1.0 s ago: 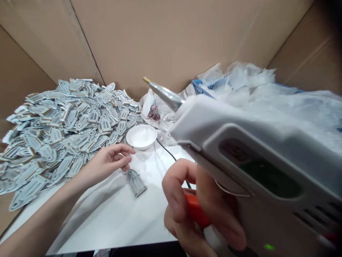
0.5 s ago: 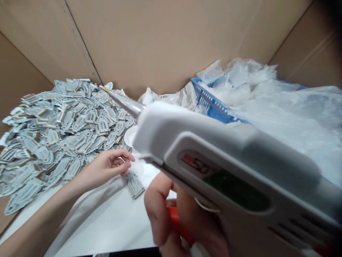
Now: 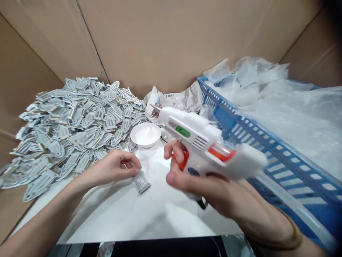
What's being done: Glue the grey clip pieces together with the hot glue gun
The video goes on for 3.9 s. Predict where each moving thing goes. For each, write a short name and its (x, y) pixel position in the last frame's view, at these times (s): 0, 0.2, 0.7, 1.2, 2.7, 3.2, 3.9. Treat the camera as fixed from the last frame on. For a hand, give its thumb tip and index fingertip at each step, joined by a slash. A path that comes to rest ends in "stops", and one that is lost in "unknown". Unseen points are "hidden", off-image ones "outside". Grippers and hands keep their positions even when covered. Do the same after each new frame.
white hot glue gun: (200, 146) (188, 138) (188, 138) hidden (187, 140) (181, 143) (182, 149)
grey arch-shaped clip piece: (141, 181) (141, 181) (140, 181) (140, 181) (144, 166) (141, 152) (139, 152)
left hand: (139, 172)/(139, 172) (139, 174)/(139, 174) (139, 168)/(141, 168) (142, 170)/(141, 168) (150, 170)/(142, 169) (147, 148)/(144, 150) (143, 146)/(143, 149)
right hand: (177, 194)/(180, 181) (164, 150)/(173, 146) (172, 147)/(177, 151) unknown

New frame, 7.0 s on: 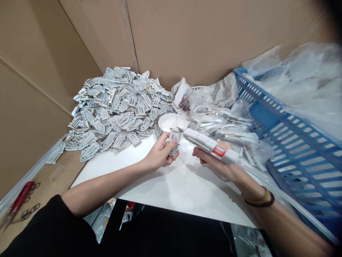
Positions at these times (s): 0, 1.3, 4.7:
white hot glue gun: (209, 146) (205, 149) (240, 128)
left hand: (181, 138)/(175, 142) (176, 137)/(174, 139) (196, 126)/(195, 120)
right hand: (194, 150)/(200, 161) (193, 152)/(201, 165) (220, 127)/(215, 135)

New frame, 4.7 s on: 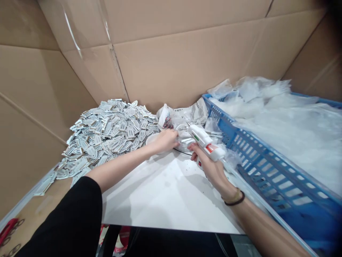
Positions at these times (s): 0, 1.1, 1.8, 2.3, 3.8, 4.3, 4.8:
white hot glue gun: (205, 143) hidden (213, 137) (212, 138) hidden (210, 136) (205, 139)
small clear plastic bag: (181, 138) (187, 138) (167, 163) (172, 177) outside hidden hidden
grey arch-shaped clip piece: hidden hidden hidden (171, 172) (175, 179) (175, 179) (167, 171)
grey arch-shaped clip piece: hidden hidden hidden (171, 174) (174, 183) (174, 183) (168, 173)
left hand: (179, 143)/(178, 138) (184, 136)/(183, 139) (174, 164)/(164, 165) (160, 168)/(157, 172) (339, 98)/outside (234, 104)/(236, 106) (165, 174)/(171, 171)

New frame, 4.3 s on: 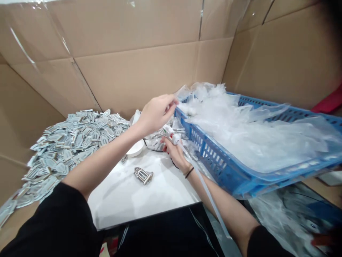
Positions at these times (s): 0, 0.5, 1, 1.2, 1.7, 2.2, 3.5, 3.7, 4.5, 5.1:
white hot glue gun: (171, 133) (168, 137) (165, 137) (166, 138) stops
grey arch-shaped clip piece: (143, 174) (140, 170) (136, 164) (136, 164) (134, 166) (131, 166) stops
grey arch-shaped clip piece: (143, 178) (142, 172) (140, 171) (140, 171) (137, 171) (131, 173) stops
left hand: (175, 108)/(179, 109) (139, 174)/(145, 170) (139, 160)/(141, 164) (140, 161)/(143, 161) (143, 172)/(142, 166) (134, 147)/(135, 145) (136, 142)/(137, 140) (134, 142)/(135, 141) (131, 141)/(133, 144) (132, 144)/(133, 147)
right hand: (163, 137)/(163, 143) (160, 141)/(159, 147) (158, 142)/(158, 148) (157, 143)/(158, 147) (157, 143)/(157, 148) (157, 143)/(157, 148) stops

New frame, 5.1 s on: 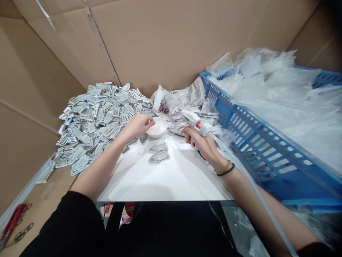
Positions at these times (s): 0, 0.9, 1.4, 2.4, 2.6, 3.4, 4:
grey arch-shaped clip piece: (158, 148) (158, 148) (158, 148) (161, 148) (161, 149) (162, 148) (148, 138)
left hand: (153, 124)/(153, 127) (161, 147)/(156, 147) (159, 146)/(164, 149) (161, 153)/(159, 155) (164, 157)/(160, 156) (171, 154)/(168, 151) (157, 131)/(156, 134)

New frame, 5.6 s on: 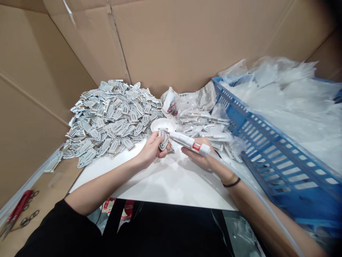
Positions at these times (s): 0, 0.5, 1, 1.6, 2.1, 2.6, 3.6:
white hot glue gun: (189, 143) (191, 142) (198, 135) (193, 141) (190, 144) (190, 144) hidden
right hand: (183, 148)/(193, 154) (182, 147)/(187, 153) (186, 141)/(188, 146) (182, 145)/(187, 152) (182, 149)/(192, 155) (183, 149)/(195, 154) unknown

